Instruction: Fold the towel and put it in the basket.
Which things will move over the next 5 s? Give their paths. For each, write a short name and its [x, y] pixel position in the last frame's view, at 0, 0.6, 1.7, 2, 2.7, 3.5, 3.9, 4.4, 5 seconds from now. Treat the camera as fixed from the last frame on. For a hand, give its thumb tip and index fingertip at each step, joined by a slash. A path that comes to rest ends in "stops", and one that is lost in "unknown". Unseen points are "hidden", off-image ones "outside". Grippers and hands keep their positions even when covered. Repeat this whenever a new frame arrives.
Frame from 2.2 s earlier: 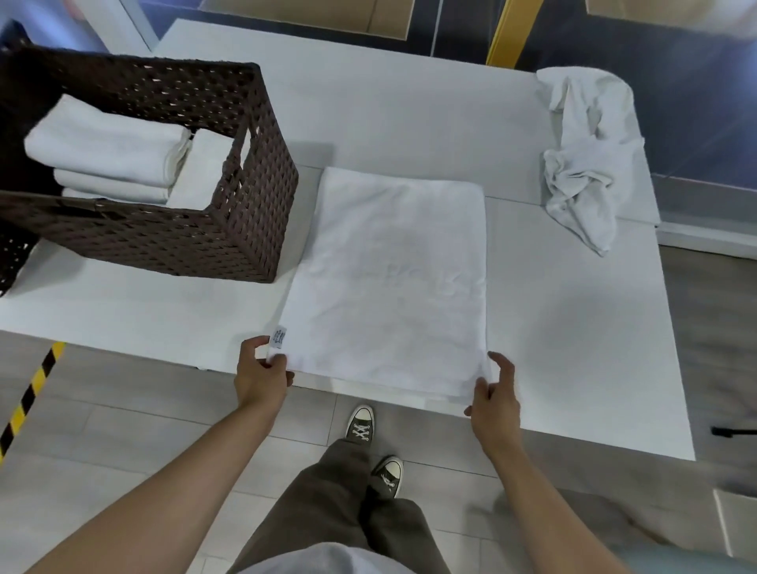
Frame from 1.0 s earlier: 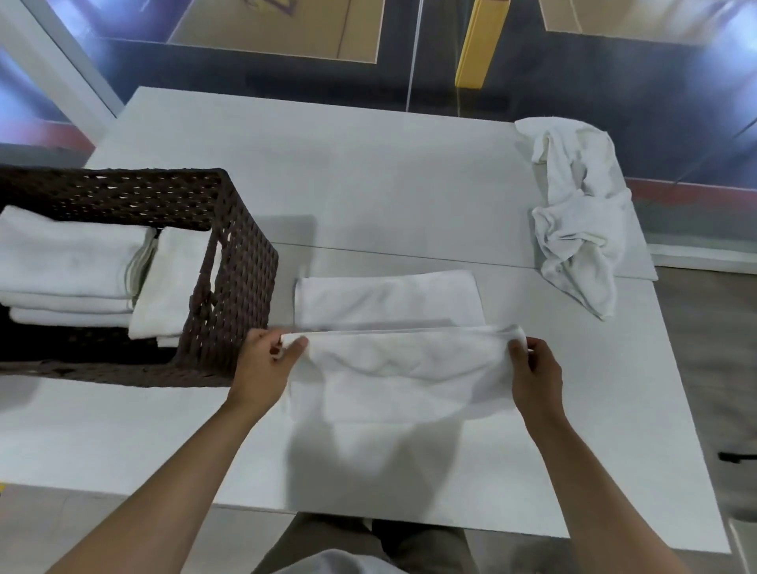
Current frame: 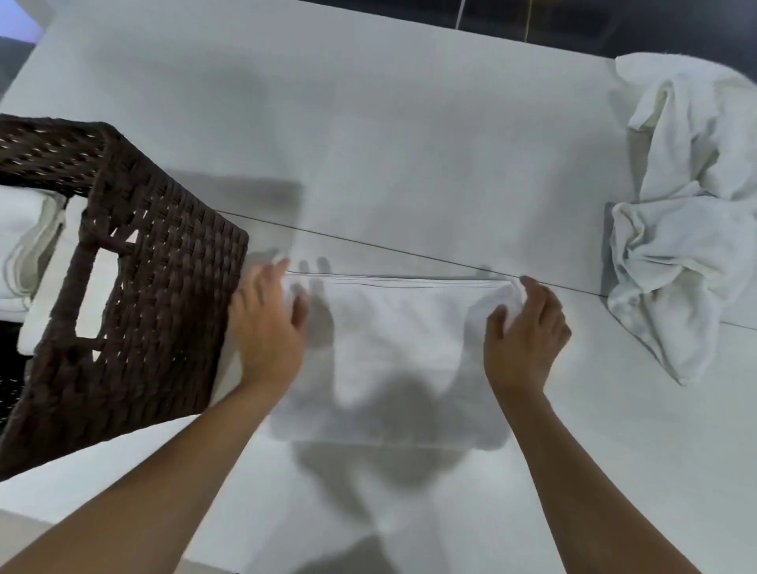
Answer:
white towel with small label: [396, 361] [396, 344] [406, 360] [409, 369] [399, 401] [382, 399] [390, 377] [399, 382] [392, 384]
left hand: [298, 294]/[284, 267] [355, 341]/[355, 298] [390, 484]/[403, 428] [394, 487]/[397, 422] [338, 475]/[350, 449] [309, 396]/[303, 401] [318, 362]/[308, 373] [361, 370]/[363, 330] [335, 377]/[325, 344]
right hand: [503, 311]/[519, 285] [468, 332]/[486, 297] [514, 393]/[534, 368] [521, 414]/[531, 405] [474, 439]/[501, 376] [455, 383]/[454, 374] [462, 372]/[469, 387] [459, 380]/[476, 340] [450, 398]/[486, 380]

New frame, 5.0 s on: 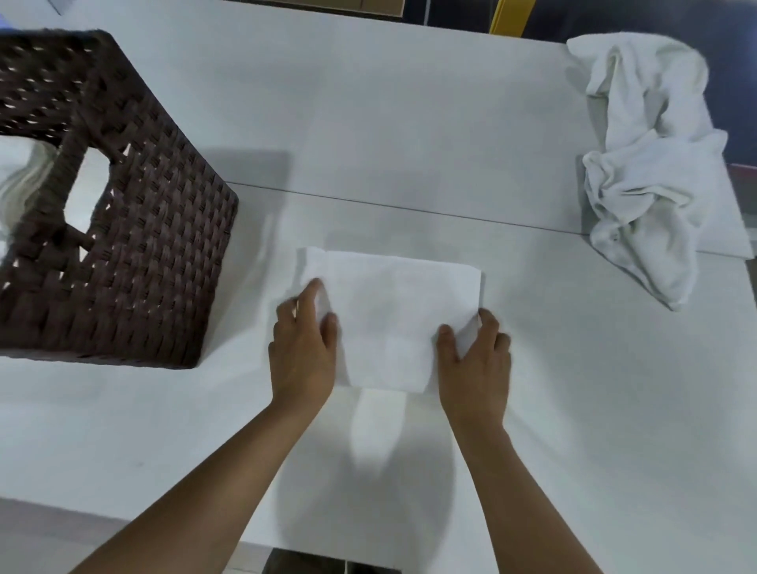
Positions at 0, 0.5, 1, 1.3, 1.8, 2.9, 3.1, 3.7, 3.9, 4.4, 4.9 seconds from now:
white towel with small label: [388, 320] [396, 398] [326, 362] [162, 282] outside outside outside [65, 232] [30, 217] outside outside
left hand: [329, 316]/[318, 284] [319, 373]/[289, 333] [153, 347]/[115, 253] outside outside outside outside [43, 228]/[60, 170] outside/[28, 178] outside [163, 335]/[219, 258]
right hand: [447, 328]/[482, 312] [468, 386]/[476, 390] [459, 334]/[469, 332] [339, 243]/[363, 244] outside outside [44, 110]/[26, 97] [73, 204]/[97, 152] [34, 192]/[64, 175] outside [318, 374]/[358, 288]

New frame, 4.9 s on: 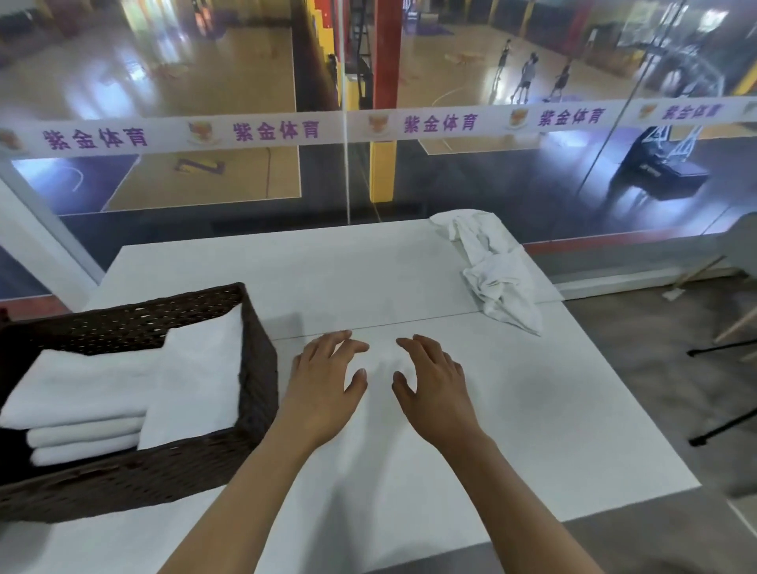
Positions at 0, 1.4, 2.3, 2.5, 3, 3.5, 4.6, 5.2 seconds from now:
white towel with green lettering: [505, 288] [505, 288] [498, 370] [500, 382] [505, 396] [497, 361] [439, 408] [431, 420]
left hand: [367, 365]/[372, 341] [507, 344]/[509, 334] [501, 364]/[493, 337] [503, 368]/[499, 359] [543, 336]/[546, 337] [492, 305]/[511, 300] [391, 383]/[408, 356] [387, 394]/[408, 382]
right hand: [404, 375]/[406, 343] [529, 324]/[525, 301] [541, 412]/[526, 404] [549, 397]/[542, 388] [556, 351]/[555, 347] [576, 350]/[573, 350] [528, 398]/[522, 378] [497, 414]/[493, 391]

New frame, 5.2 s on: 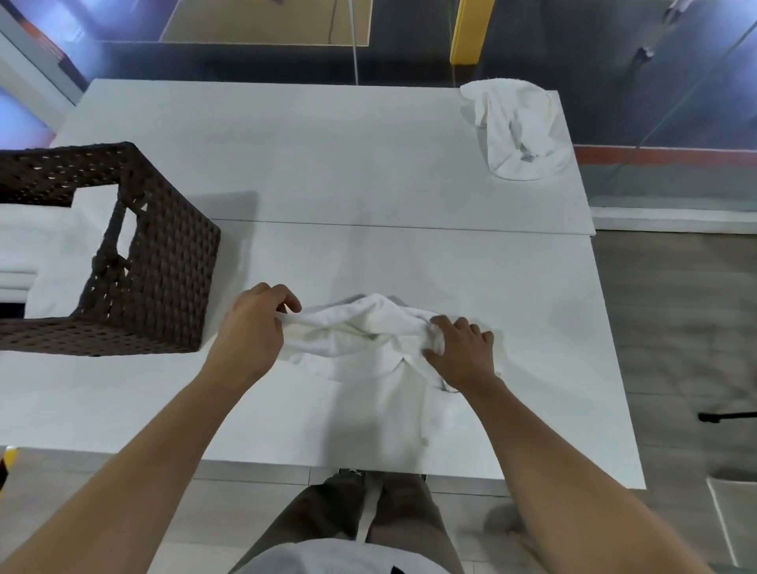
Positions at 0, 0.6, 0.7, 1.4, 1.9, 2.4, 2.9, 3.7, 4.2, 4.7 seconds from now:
white towel with green lettering: [367, 341] [355, 323] [356, 319] [371, 315] [405, 306] [416, 290] [414, 293] [403, 320] [406, 320] [417, 320]
left hand: [256, 318]/[292, 307] [192, 269]/[209, 261] [178, 252]/[198, 243] [131, 247]/[156, 234] [223, 180]/[238, 179] [325, 289]/[326, 270] [332, 315]/[328, 281] [329, 365]/[337, 329] [472, 451]/[487, 421] [507, 472]/[523, 441]
right hand: [428, 356]/[436, 330] [482, 307]/[491, 290] [484, 321]/[489, 293] [607, 327]/[603, 322] [630, 244]/[627, 246] [512, 290]/[529, 269] [503, 339]/[537, 320] [477, 435]/[503, 400] [536, 388]/[530, 379] [576, 311]/[578, 314]

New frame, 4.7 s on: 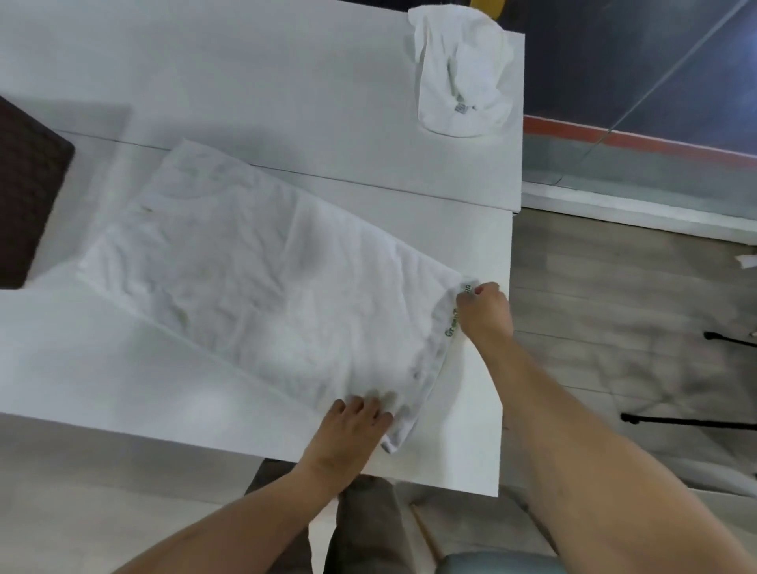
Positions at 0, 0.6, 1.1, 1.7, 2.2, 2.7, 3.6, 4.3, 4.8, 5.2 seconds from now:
white towel with green lettering: [278, 284] [296, 302] [200, 262] [138, 233] [182, 249] [186, 240] [106, 295] [80, 305] [149, 282] [166, 290]
left hand: [349, 466]/[374, 434] [365, 430]/[353, 444] [178, 324]/[191, 353] [40, 255]/[54, 282] [72, 281]/[75, 281] [105, 271]/[99, 283] outside/[4, 330] outside [72, 236]/[64, 234] [124, 323]/[124, 282]
right hand: [469, 297]/[474, 301] [479, 295]/[476, 288] [351, 150]/[370, 183] [197, 84]/[205, 105] [167, 159]/[181, 150] [219, 323]/[236, 323] [159, 394]/[181, 364] [189, 321]/[186, 341] [232, 243]/[240, 263] [240, 268]/[262, 280]

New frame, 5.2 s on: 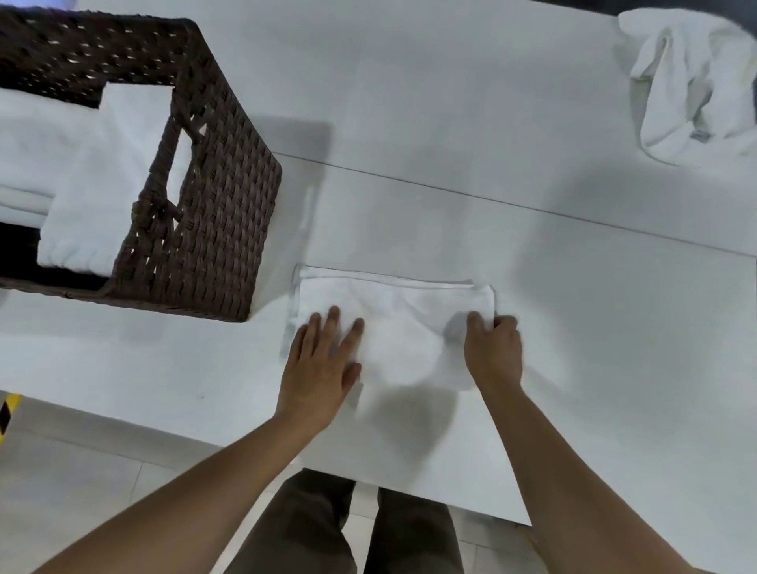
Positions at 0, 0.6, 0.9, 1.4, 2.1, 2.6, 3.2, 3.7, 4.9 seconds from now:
white towel with green lettering: [394, 331] [383, 327] [376, 329] [353, 336] [356, 340] [356, 349] [373, 365] [325, 287] [71, 107]
left hand: [353, 364]/[354, 322] [377, 437]/[398, 363] [391, 409]/[390, 368] [350, 410]/[359, 386] [309, 345]/[295, 360] [321, 372]/[309, 377] [335, 369]/[325, 387] [243, 299]/[234, 323] [36, 107]/[41, 128]
right hand: [477, 314]/[490, 325] [456, 355]/[453, 358] [455, 360]/[440, 365] [395, 375]/[398, 322] [388, 327]/[415, 328] [399, 330]/[403, 332] [404, 341]/[414, 345] [389, 245]/[397, 237] [98, 79]/[124, 50]

